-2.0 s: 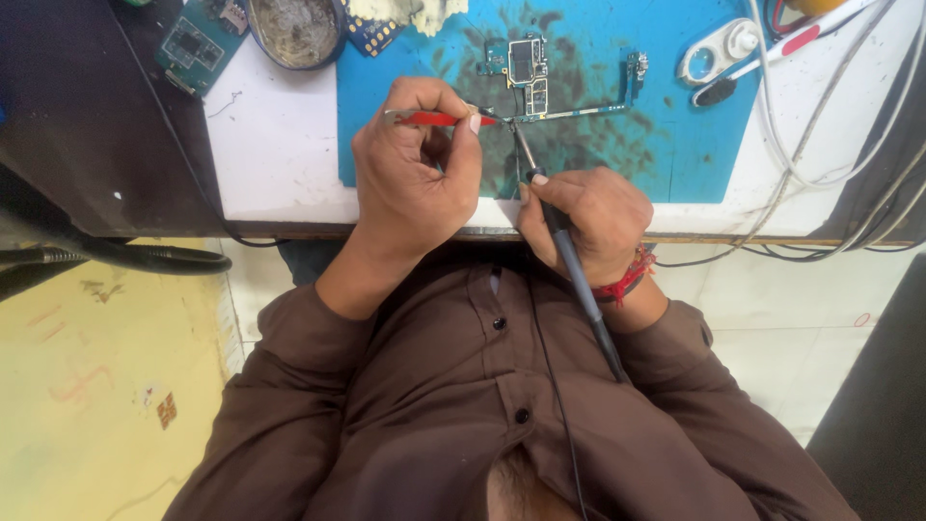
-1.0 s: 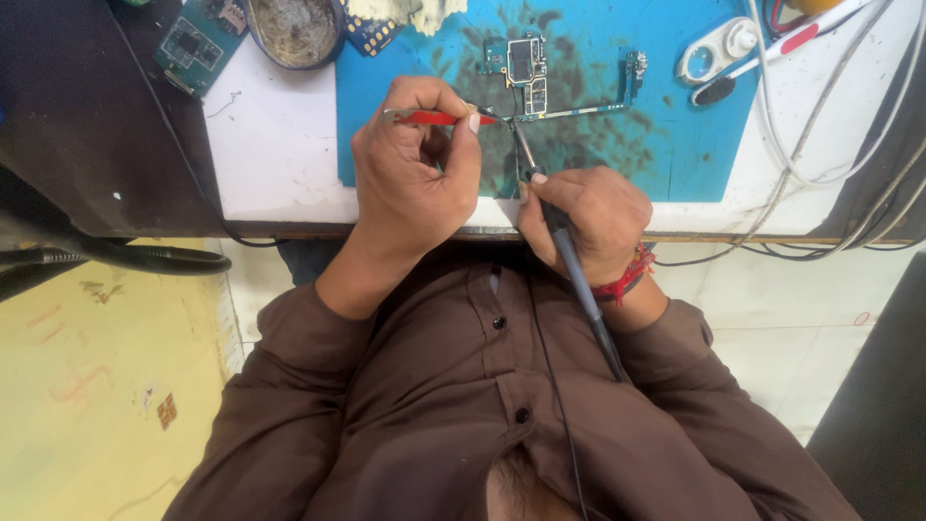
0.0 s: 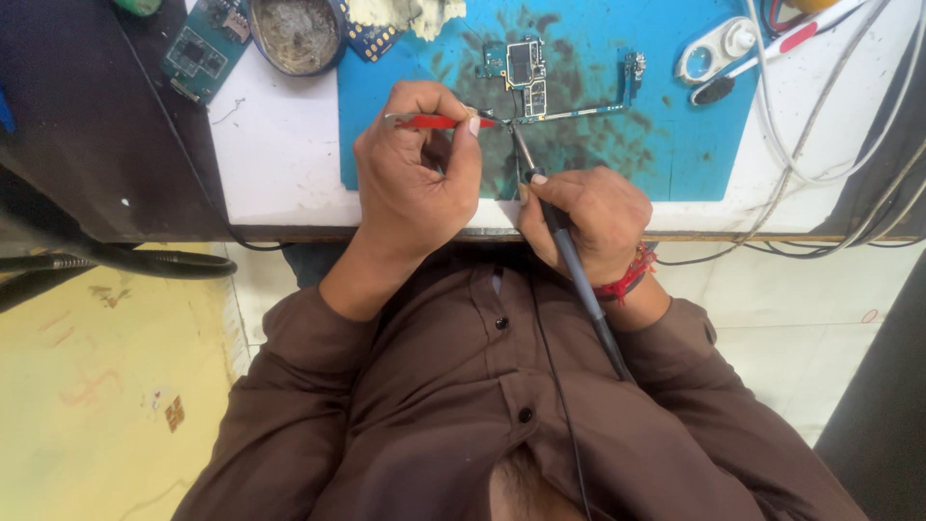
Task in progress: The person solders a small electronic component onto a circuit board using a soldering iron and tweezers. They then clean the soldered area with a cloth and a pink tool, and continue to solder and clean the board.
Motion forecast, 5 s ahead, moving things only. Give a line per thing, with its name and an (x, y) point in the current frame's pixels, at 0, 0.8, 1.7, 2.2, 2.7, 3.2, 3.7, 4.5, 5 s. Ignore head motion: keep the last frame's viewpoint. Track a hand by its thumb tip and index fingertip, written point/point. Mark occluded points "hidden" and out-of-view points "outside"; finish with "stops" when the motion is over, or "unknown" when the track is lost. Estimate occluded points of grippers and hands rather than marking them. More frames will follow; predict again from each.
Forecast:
right hand: (527, 188)/(540, 184) (521, 196)/(539, 190) (539, 194)/(556, 189) (539, 192)/(556, 184) (540, 186)/(559, 183) (537, 192)/(558, 184) (536, 190)/(558, 182) (532, 186)/(552, 176) (530, 188)/(552, 177)

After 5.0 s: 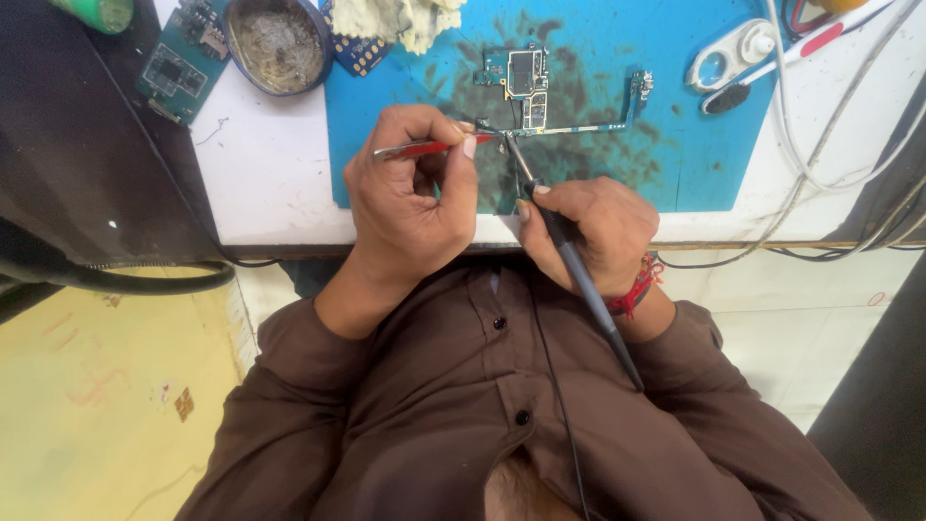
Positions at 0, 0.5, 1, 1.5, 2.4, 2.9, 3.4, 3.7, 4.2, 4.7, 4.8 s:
grey-handled soldering iron: (567, 253) (569, 254) (573, 254) (582, 266) (503, 145) hidden hidden hidden hidden hidden hidden
red tweezers: (434, 146) (435, 147) (436, 145) (431, 145) (261, 322) (306, 389) (350, 359) (486, 299) (649, 222) (593, 220) (584, 213)
stained yellowish cloth: (395, 17) (395, 17) (395, 17) (395, 17) (395, 17) (395, 17) (395, 17) (395, 17) (439, 16) (429, 22) (427, 20)
left hand: (463, 141)/(447, 132) (469, 138)/(449, 133) (467, 138)/(449, 132) (460, 139)/(442, 135) (279, 311)/(260, 299) (337, 376)/(315, 375) (392, 339)/(376, 323) (521, 294)/(498, 241) (428, 69)/(416, 42) (424, 74)/(419, 50) (415, 71)/(416, 51)
right hand: (527, 204)/(548, 194) (527, 202)/(548, 193) (530, 201)/(551, 194) (542, 209)/(563, 207) (386, 110)/(420, 88) unknown

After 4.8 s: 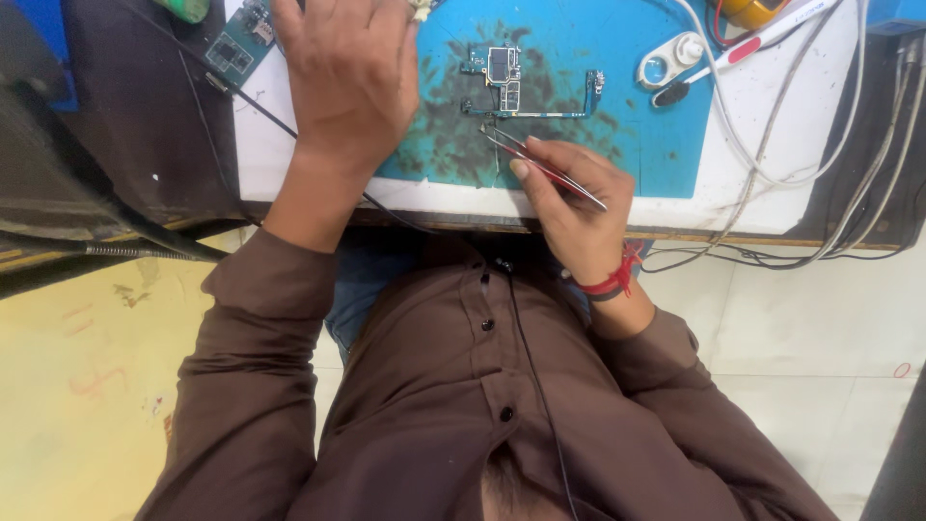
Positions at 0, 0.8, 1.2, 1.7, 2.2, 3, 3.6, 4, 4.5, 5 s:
red tweezers: (548, 169) (548, 159) (569, 143) (582, 137) (595, 99) (578, 154) (580, 164) (561, 199) (518, 219) (511, 226)
stained yellowish cloth: (420, 9) (428, 12) (368, 104) (385, 112) (404, 120) (456, 212) (471, 174) (470, 194) (462, 235) (455, 235)
tiny metal electronic component: (483, 129) (488, 124) (507, 116) (532, 81) (559, 42) stops
left hand: (405, 33)/(405, 14) (400, 49)/(394, 42) (326, 99)/(349, 108) (324, 107)/(366, 99) (384, 126)/(400, 116) (429, 184)/(446, 219) (425, 154)/(414, 128) (484, 218)/(481, 203) (466, 195)/(474, 186) (463, 192)/(480, 176)
right hand: (522, 166)/(530, 143) (516, 150)/(526, 133) (536, 129)/(542, 118) (552, 116)/(558, 107) (577, 86)/(594, 72) (567, 166)/(559, 144) (567, 171)/(564, 165) (540, 210)/(549, 197) (516, 221)/(513, 201) (513, 232)/(519, 205)

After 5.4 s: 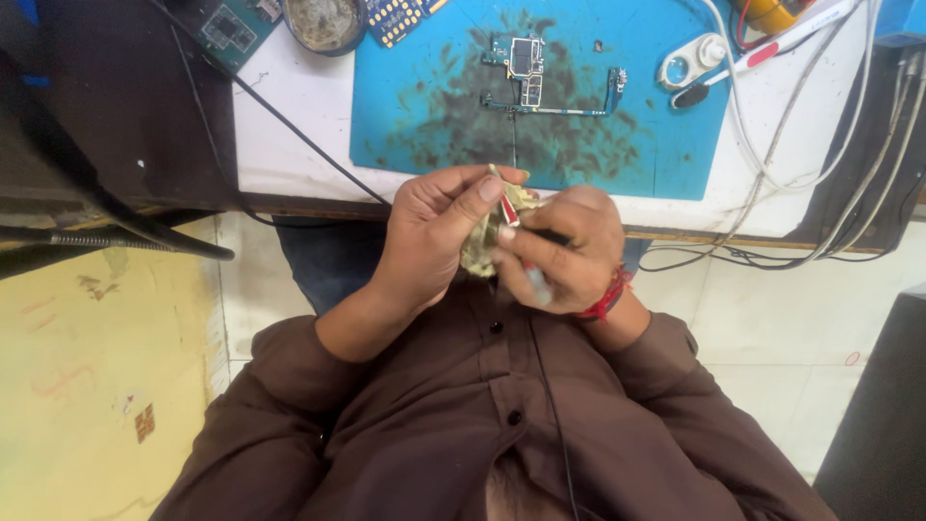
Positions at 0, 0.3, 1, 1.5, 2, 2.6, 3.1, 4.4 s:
red tweezers: (517, 232) (528, 235) (566, 213) (569, 197) (563, 193) (556, 188) stops
stained yellowish cloth: (495, 229) (525, 187) (520, 183) (521, 160) stops
left hand: (490, 185)/(516, 179) (516, 197)/(541, 161) (494, 119)/(509, 35) (507, 131)/(504, 93) (504, 131)/(500, 123) (505, 138)/(504, 124) stops
right hand: (495, 252)/(503, 231) (496, 232)/(511, 196) (538, 181)/(541, 170) (539, 163)/(552, 157) (535, 158)/(547, 153) (533, 157)/(539, 146) (536, 154)/(547, 148) (531, 158)/(538, 149)

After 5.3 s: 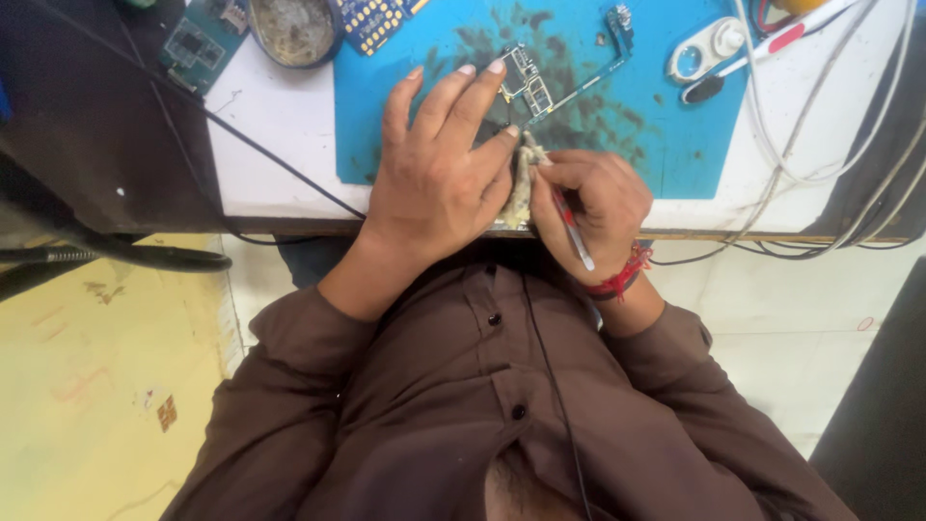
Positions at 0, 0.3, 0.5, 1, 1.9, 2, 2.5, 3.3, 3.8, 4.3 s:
red tweezers: (564, 213) (568, 211) (571, 215) (596, 211) (601, 179) (605, 178) (589, 183) stops
stained yellowish cloth: (521, 181) (517, 184) (520, 196) (520, 231) (363, 70) stops
left hand: (501, 158)/(501, 136) (503, 157)/(503, 135) (506, 182)/(512, 143) (493, 199)/(522, 183) (496, 160)/(495, 133) (519, 165)/(519, 139) (528, 155)/(526, 132) stops
right hand: (533, 172)/(546, 169) (529, 179)/(539, 172) (528, 191)/(543, 181) (616, 203)/(562, 194) (579, 159)/(596, 146) (581, 156)/(596, 145) (564, 165)/(574, 151) (566, 161)/(578, 151) (564, 169)/(573, 157) (564, 168)/(573, 160)

